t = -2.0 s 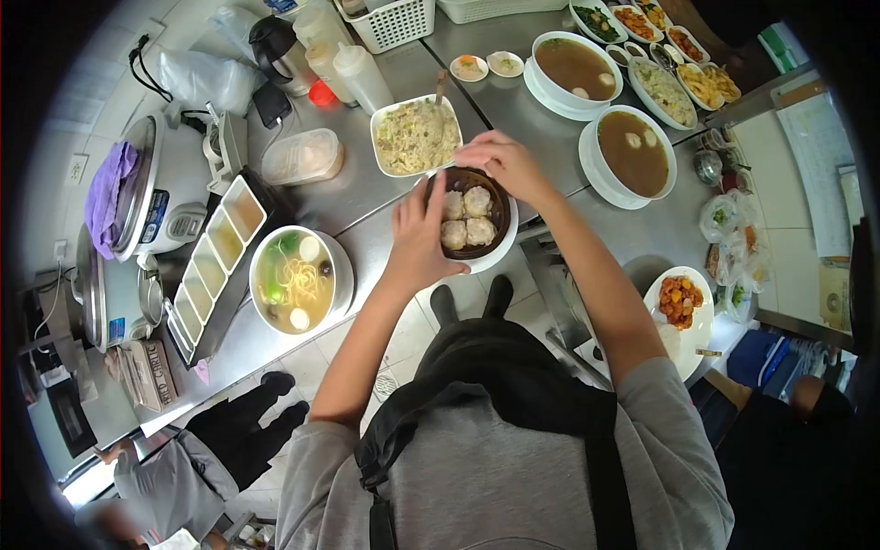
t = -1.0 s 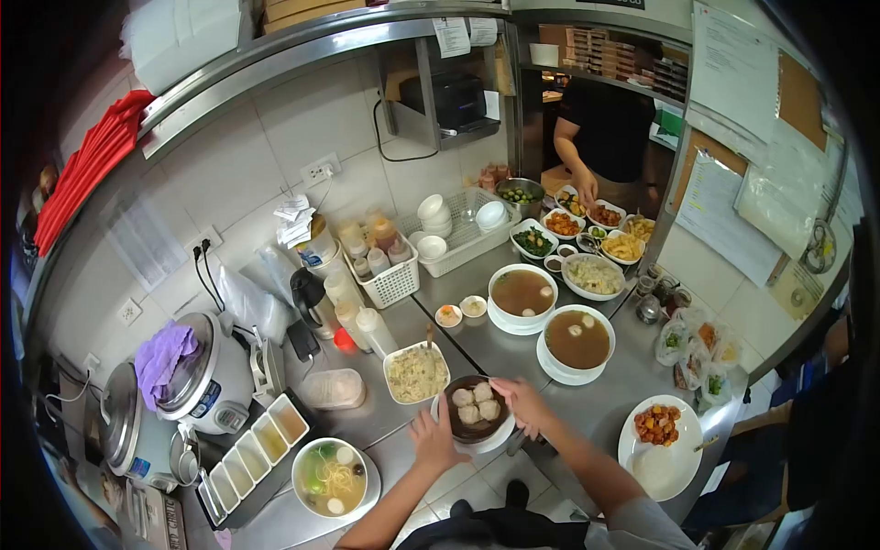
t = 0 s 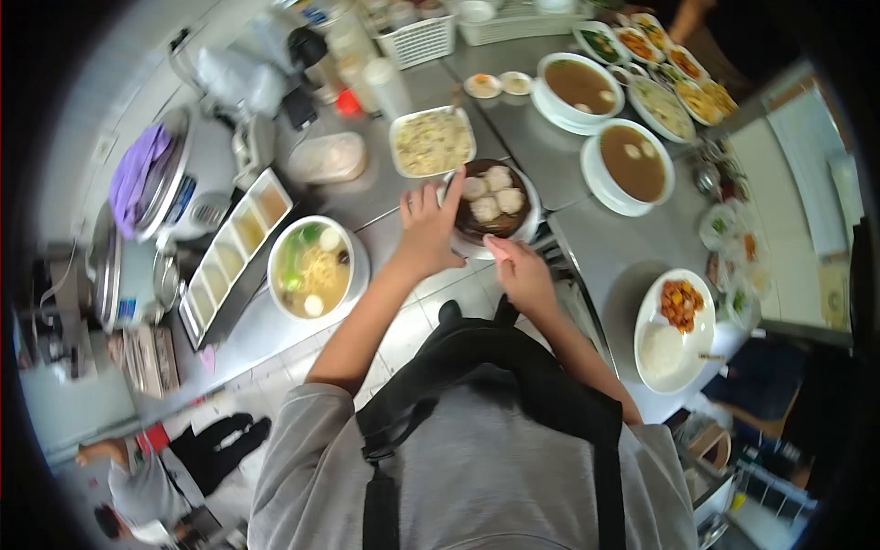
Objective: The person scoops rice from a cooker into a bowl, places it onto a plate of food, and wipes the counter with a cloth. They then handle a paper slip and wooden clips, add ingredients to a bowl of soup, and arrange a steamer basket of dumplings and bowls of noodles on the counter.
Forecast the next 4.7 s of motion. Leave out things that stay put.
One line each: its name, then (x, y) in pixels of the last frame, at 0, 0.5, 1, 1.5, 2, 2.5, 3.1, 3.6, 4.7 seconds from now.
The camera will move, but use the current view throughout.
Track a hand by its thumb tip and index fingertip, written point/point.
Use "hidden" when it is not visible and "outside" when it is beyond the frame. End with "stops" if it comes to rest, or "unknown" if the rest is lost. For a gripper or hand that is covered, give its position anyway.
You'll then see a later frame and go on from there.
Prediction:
pink cloth: (496, 249) (595, 247) (610, 246) stops
wooden clip: hidden hidden hidden hidden hidden hidden hidden (434, 303) (554, 201)
left hand: (461, 257)/(460, 171) (432, 351)/(425, 343) (388, 320)/(363, 300) (413, 358)/(420, 341) (384, 328)/(375, 305) (398, 308)/(390, 293) (409, 307)/(404, 286) (429, 303)/(430, 283) (469, 268)/(471, 264)
right hand: (508, 258)/(498, 239) (600, 244)/(588, 230) (555, 302)/(547, 282) (483, 386)/(482, 369) (488, 361)/(489, 351) (452, 315)/(457, 303) (430, 284)/(439, 267) (438, 310)/(438, 304) (567, 200)/(565, 201)

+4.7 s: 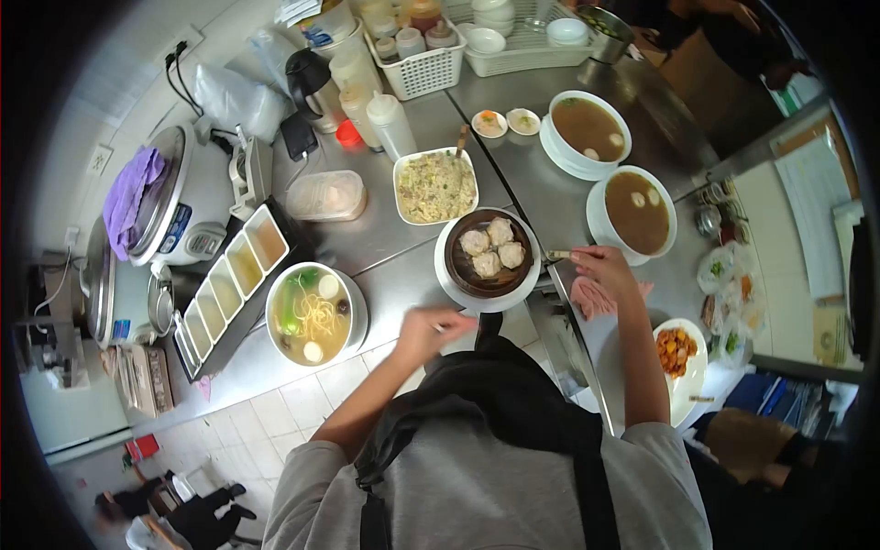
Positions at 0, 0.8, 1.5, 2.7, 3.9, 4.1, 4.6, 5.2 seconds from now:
translucent white squeeze bottle: (392, 128) (387, 113) (525, 240) (505, 228) (409, 107) stops
wooden clip: hidden hidden hidden hidden hidden (589, 83) (607, 160) (603, 156)
left hand: (470, 329)/(473, 325) (427, 108)/(360, 79) (418, 362)/(418, 357) (536, 274)/(500, 217) (583, 78)/(576, 69) (596, 87)/(592, 78) (603, 146)/(602, 144) (588, 119)/(580, 104)
right hand: (571, 255)/(568, 253) (523, 188)/(529, 141) (566, 258)/(530, 224) (522, 279)/(547, 220) (638, 267)/(647, 259) (643, 263)/(655, 253) (643, 260)/(647, 254) (639, 252)/(644, 248)

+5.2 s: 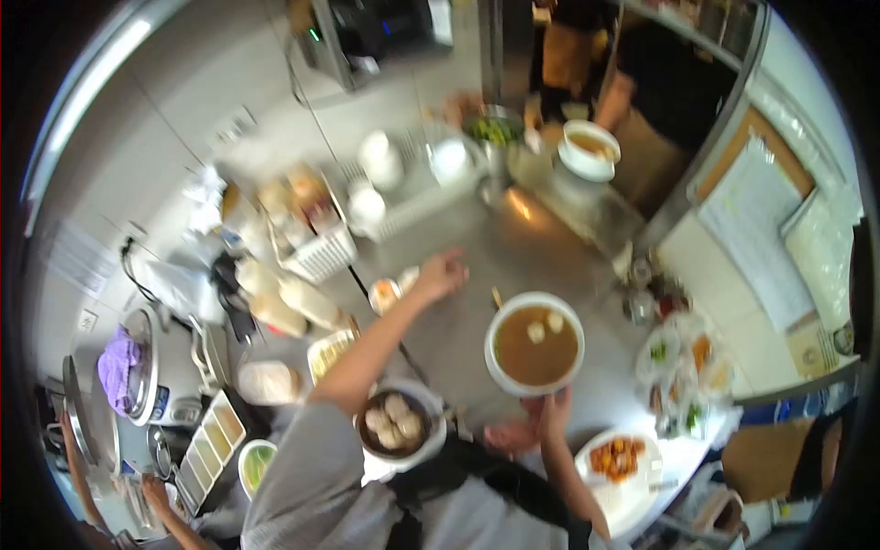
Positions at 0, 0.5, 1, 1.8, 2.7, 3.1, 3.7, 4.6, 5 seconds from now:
steamer basket of dumplings: (393, 422) (393, 422) (393, 422) (393, 422) (393, 422) (393, 422) (435, 410) (591, 272) (592, 273)
white plate for steamer basket: (403, 425) (403, 425) (403, 425) (403, 425) (403, 425) (403, 425) (442, 415) (586, 282) (587, 283)
white bowl of brown broth: (536, 344) (544, 301) (558, 249) (568, 203) stops
white saucer for broth bowl: hidden (537, 317) (552, 263) (555, 217) stops
wooden clip: (451, 412) (451, 412) (451, 412) (451, 412) (451, 412) (451, 412) (489, 382) (623, 255) (625, 258)
wooden clip: (496, 297) (522, 254) hidden hidden hidden hidden hidden hidden hidden
paper order slip: hidden outside outside (349, 139) (207, 198) stops
left hand: (465, 273)/(460, 253) (395, 203)/(400, 197) outside (334, 150)/(350, 126) (196, 178)/(181, 177) (151, 257)/(153, 233) (353, 436)/(352, 422) (474, 389)/(477, 374) (483, 414)/(485, 416)
right hand: (548, 384)/(559, 373) (546, 349)/(562, 342) (557, 292)/(574, 289) (564, 239)/(579, 238) (516, 365)/(519, 353) (447, 440)/(444, 441) (481, 427)/(486, 420) (622, 303)/(623, 300) (695, 493)/(686, 497)

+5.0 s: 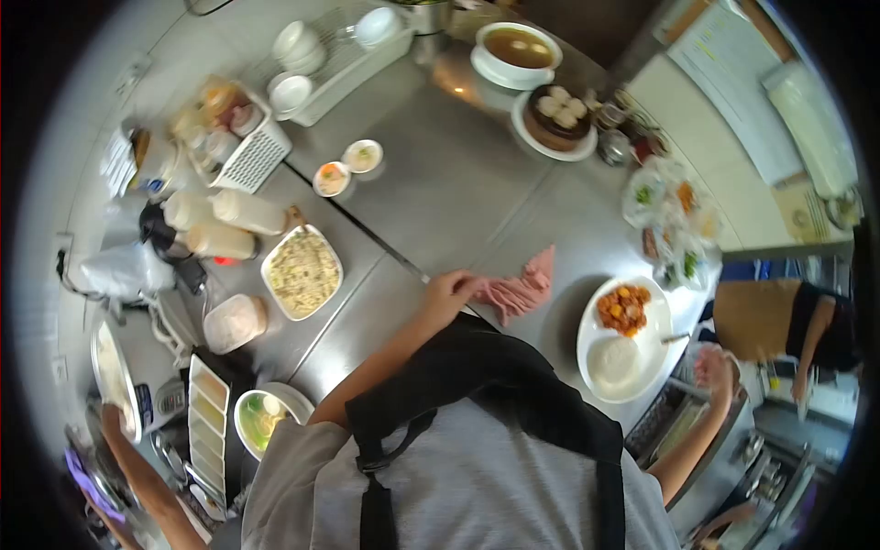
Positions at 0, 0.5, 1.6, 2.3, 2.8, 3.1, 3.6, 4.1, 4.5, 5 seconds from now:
pink cloth: (520, 290) (520, 290) (520, 290) (520, 290) (520, 290) (520, 290) (530, 280) (685, 358) (593, 330) (310, 311)
square dish of fried rice: (303, 272) (303, 275) (446, 98) (441, 83) stops
plate of rice and sweet-sour meat: (623, 338) (623, 338) (623, 338) (616, 325) (496, 221) (450, 201) (443, 191) stops
left hand: (475, 279)/(477, 282) (295, 319)/(296, 315) (416, 135)/(402, 131) (383, 185)/(380, 167) (416, 93)/(416, 97) (385, 88)/(384, 86) (383, 149)/(392, 133) (506, 366)/(512, 349) (483, 396)/(478, 401) (271, 490)/(265, 477)
right hand: (710, 346)/(702, 351) (690, 367)/(689, 357) (648, 401)/(653, 394) (616, 382)/(613, 364) (532, 290)/(524, 272) (487, 255)/(483, 241) (520, 290)/(520, 277) (689, 351)/(690, 341) (596, 349)/(594, 349) (277, 388)/(264, 366)

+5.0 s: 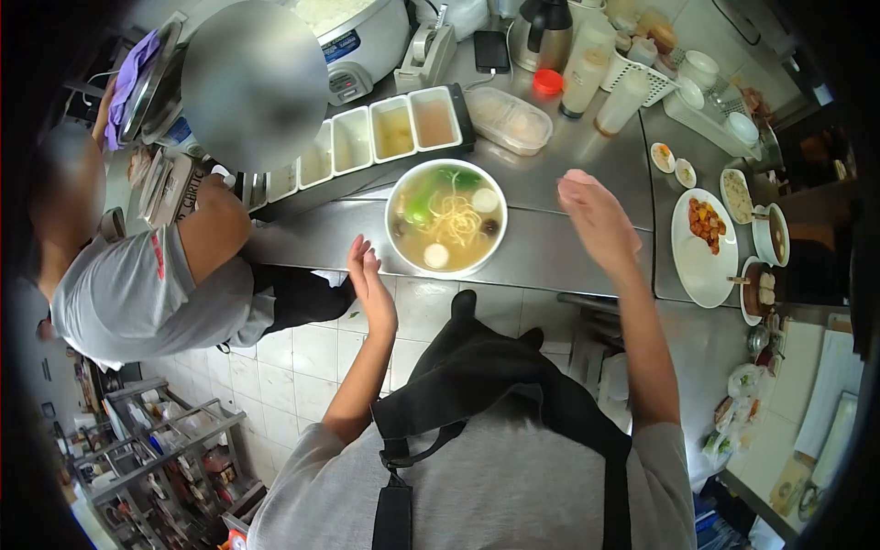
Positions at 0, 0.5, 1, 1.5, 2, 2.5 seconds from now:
pink cloth: (584, 195) (599, 214) stops
bowl of noodle soup: (445, 217) (446, 217) (450, 224) (481, 237) (610, 310) (694, 370)
left hand: (371, 255)/(369, 239) (382, 230)/(394, 215) (381, 218)/(388, 206) (417, 212)/(415, 194) (575, 258)/(576, 233) (689, 328)/(687, 307)
right hand: (569, 203)/(572, 179) (510, 201)/(496, 191) (517, 211)/(506, 201) (549, 239)/(546, 220) (656, 342)/(660, 319) (717, 399)/(717, 382)

